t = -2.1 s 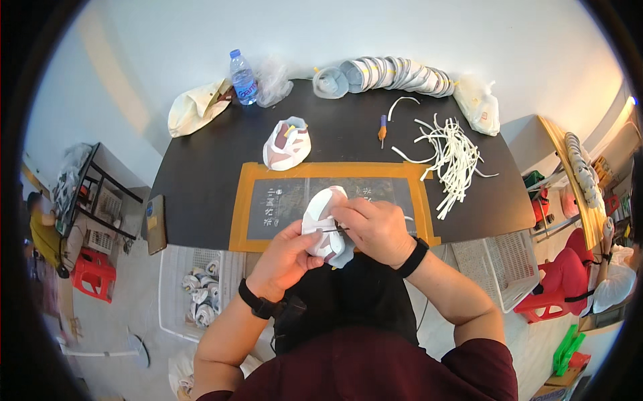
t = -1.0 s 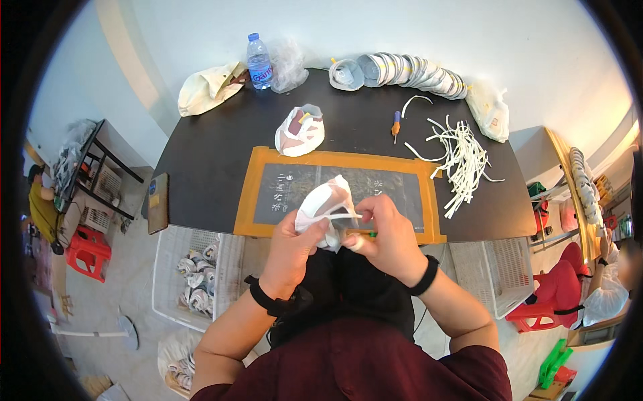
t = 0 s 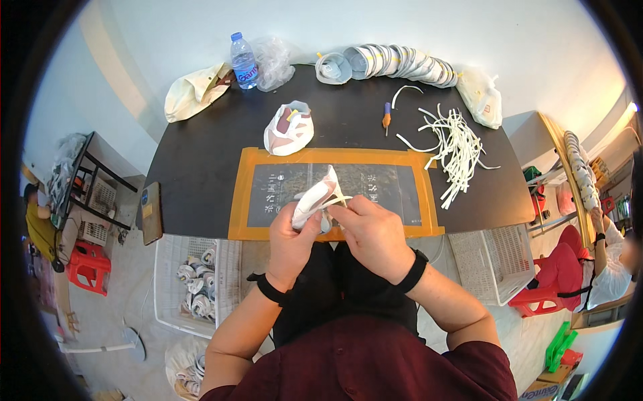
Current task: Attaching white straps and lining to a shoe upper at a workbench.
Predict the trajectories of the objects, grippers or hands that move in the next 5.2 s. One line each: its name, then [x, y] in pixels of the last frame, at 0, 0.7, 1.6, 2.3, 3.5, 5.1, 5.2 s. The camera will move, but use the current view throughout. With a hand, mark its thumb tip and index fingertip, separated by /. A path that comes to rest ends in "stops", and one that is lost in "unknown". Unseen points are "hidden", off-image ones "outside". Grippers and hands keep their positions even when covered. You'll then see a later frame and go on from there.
white and pink shoe upper: [316, 200] [305, 188] [311, 187] [288, 186] [305, 182] [277, 178] [275, 177]
white strap: [337, 199] [332, 183] [363, 201] [309, 174] [311, 185] [312, 173] [311, 171]
left hand: [318, 214]/[315, 203] [298, 198]/[300, 190] [308, 210]/[304, 203] [278, 195]/[279, 184] [300, 194]/[302, 183] [271, 187]/[272, 179] [264, 185]/[266, 177]
right hand: [347, 223]/[335, 213] [341, 205]/[335, 199] [325, 216]/[324, 209] [334, 178]/[336, 170] [319, 190]/[321, 191] [307, 244]/[306, 235] [307, 247]/[304, 240]

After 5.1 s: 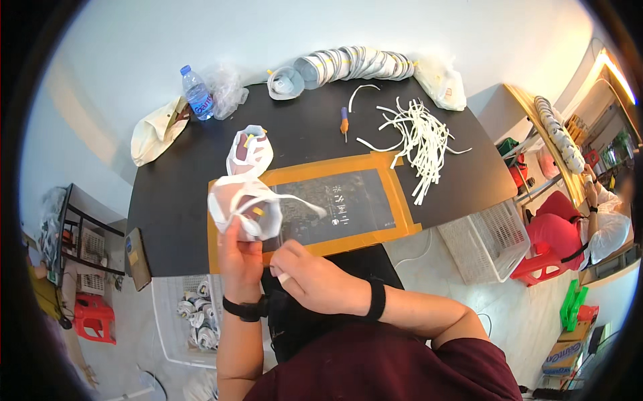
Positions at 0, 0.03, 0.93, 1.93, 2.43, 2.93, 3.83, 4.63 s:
white and pink shoe upper: [243, 208] [241, 207] [287, 211] [292, 215] stops
white strap: [276, 196] [274, 195] [293, 217] [302, 218] hidden hidden hidden hidden
left hand: [238, 218]/[239, 209] [231, 218]/[233, 208] [287, 225]/[282, 217] [291, 232]/[289, 226] [293, 235]/[292, 232] [294, 233]/[294, 224] [282, 228]/[282, 225] [283, 225]/[282, 225]
right hand: [281, 269]/[279, 260] [282, 272]/[278, 266] [310, 229]/[302, 221] [311, 224]/[308, 223] [307, 231]/[301, 225] [305, 226]/[306, 225] [300, 229]/[298, 222] [300, 223]/[295, 221]

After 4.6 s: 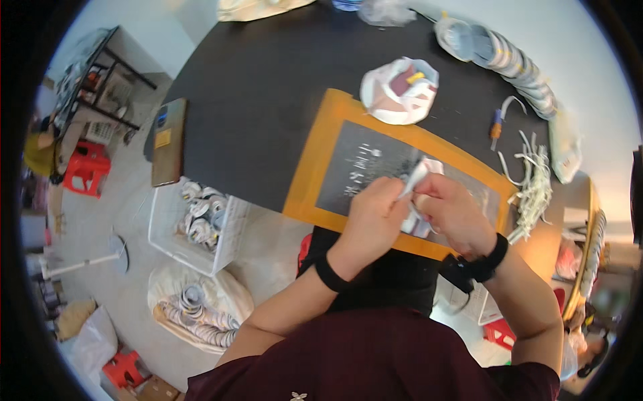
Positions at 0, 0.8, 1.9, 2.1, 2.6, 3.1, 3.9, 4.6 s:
white and pink shoe upper: [420, 192] [420, 195] [426, 209] [418, 210] [422, 243] [418, 249] [406, 223] [416, 235]
white strap: hidden hidden [407, 210] [418, 210] [440, 252] [422, 249] [425, 277] [416, 242]
green-handled awl: hidden hidden hidden [471, 271] [469, 271] hidden hidden [437, 248]
left hand: [402, 197]/[400, 196] [408, 193]/[405, 193] [415, 219]/[415, 208] [407, 210]/[407, 200] [396, 241]/[400, 224] [405, 252]/[410, 229] [391, 229]/[393, 203] [410, 242]/[407, 225]
right hand: [418, 205]/[413, 199] [424, 194]/[417, 189] [431, 230]/[436, 216] [473, 280]/[471, 264] [452, 271]/[457, 244] [437, 242]/[458, 206] [422, 348]/[416, 344] [415, 248]/[409, 241]

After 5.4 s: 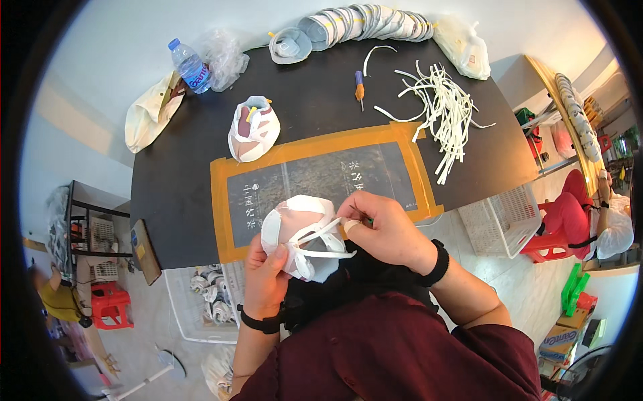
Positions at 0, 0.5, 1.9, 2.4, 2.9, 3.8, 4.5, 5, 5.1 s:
white and pink shoe upper: [300, 237] [305, 236] [315, 234] [318, 234] [311, 231] [298, 232] [293, 236] [300, 237] [293, 245]
white strap: [318, 236] [319, 240] [320, 229] [324, 253] [322, 246] [318, 240] [312, 241] [312, 254] [311, 256]
green-handled awl: [364, 219] [387, 210] [330, 252] [323, 255] [320, 250] [376, 226] [371, 220] hidden hidden
left hand: [281, 246]/[280, 225] [283, 247]/[280, 223] [297, 241]/[298, 224] [307, 233]/[311, 219] [300, 226]/[307, 215] [274, 239]/[271, 215] [269, 244]/[266, 222] [289, 246]/[285, 231] [278, 245]/[277, 232]
right hand: [348, 228]/[345, 219] [370, 219]/[356, 203] [340, 246]/[337, 238] [334, 242]/[332, 235] [331, 241]/[325, 233] [347, 224]/[352, 228] [347, 234]/[344, 233] [320, 267]/[320, 257] [338, 263]/[338, 255]

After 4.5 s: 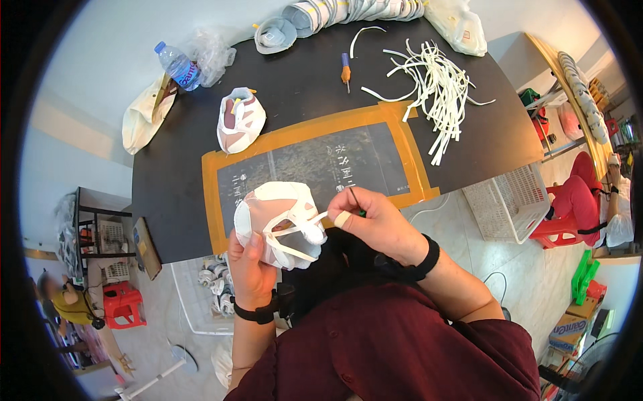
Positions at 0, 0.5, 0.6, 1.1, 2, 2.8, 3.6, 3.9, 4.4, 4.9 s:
white and pink shoe upper: [278, 224] [285, 224] [277, 233] [261, 241] [265, 205] [289, 217] [290, 214] [291, 218] stops
white strap: [297, 229] [296, 242] [294, 243] [279, 246] [262, 208] [297, 196] [309, 227] [311, 232] stops
green-handled awl: [358, 205] hidden hidden hidden [351, 197] [339, 204] [338, 224] stops
left hand: [254, 232]/[252, 211] [272, 234]/[270, 219] [261, 233]/[262, 220] [245, 223]/[255, 213] [237, 218]/[252, 190] [296, 239]/[284, 197] [290, 235]/[283, 211] [292, 241]/[282, 214] [295, 243]/[285, 216] [296, 243]/[286, 218]
right hand: [333, 220]/[330, 219] [305, 254]/[305, 244] [321, 250]/[322, 242] [279, 224]/[280, 208] [319, 200]/[312, 193] [310, 219]/[313, 212] [315, 232]/[313, 224] stops

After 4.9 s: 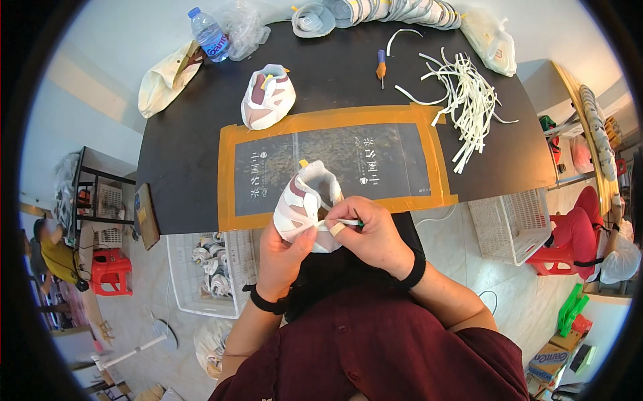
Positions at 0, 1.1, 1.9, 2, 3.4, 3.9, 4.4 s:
white and pink shoe upper: [308, 207] [310, 172] [308, 176] [308, 174] [317, 166] [315, 165] [318, 204]
white strap: [329, 223] [338, 182] hidden hidden hidden [333, 182] [337, 222]
green-handled awl: [359, 221] [332, 198] hidden hidden hidden hidden [354, 186]
left hand: [310, 231]/[303, 205] [314, 197]/[307, 175] [313, 193]/[311, 180] [315, 193]/[313, 181] [322, 193]/[320, 187] [318, 187]/[316, 178] [306, 213]/[309, 185]
right hand: [333, 228]/[332, 219] [339, 205]/[332, 193] [332, 198]/[333, 190] [332, 198]/[332, 189] [336, 189]/[333, 183] [341, 196]/[337, 182] [335, 200]/[331, 193]

